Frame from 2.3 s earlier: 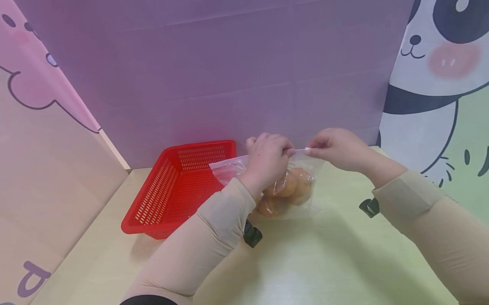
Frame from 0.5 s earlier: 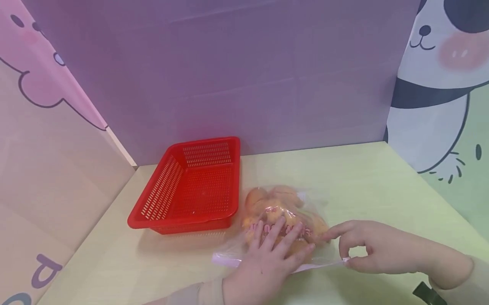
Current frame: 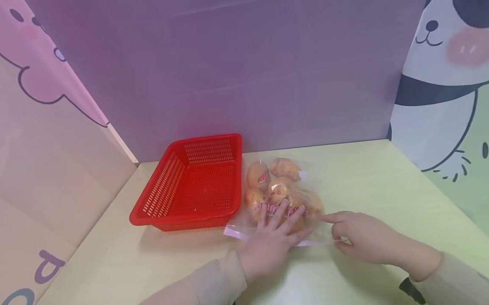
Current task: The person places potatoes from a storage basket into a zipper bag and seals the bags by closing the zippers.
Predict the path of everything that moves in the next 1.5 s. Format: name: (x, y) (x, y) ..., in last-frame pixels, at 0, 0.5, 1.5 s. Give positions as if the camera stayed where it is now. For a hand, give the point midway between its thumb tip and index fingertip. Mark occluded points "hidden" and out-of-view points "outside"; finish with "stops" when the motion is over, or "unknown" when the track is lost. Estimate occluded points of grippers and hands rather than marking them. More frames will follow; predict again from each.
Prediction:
clear zipper bag of potatoes: (279, 202) (279, 183) hidden
left hand: (294, 233) (291, 207) unknown
right hand: (330, 241) (322, 216) unknown

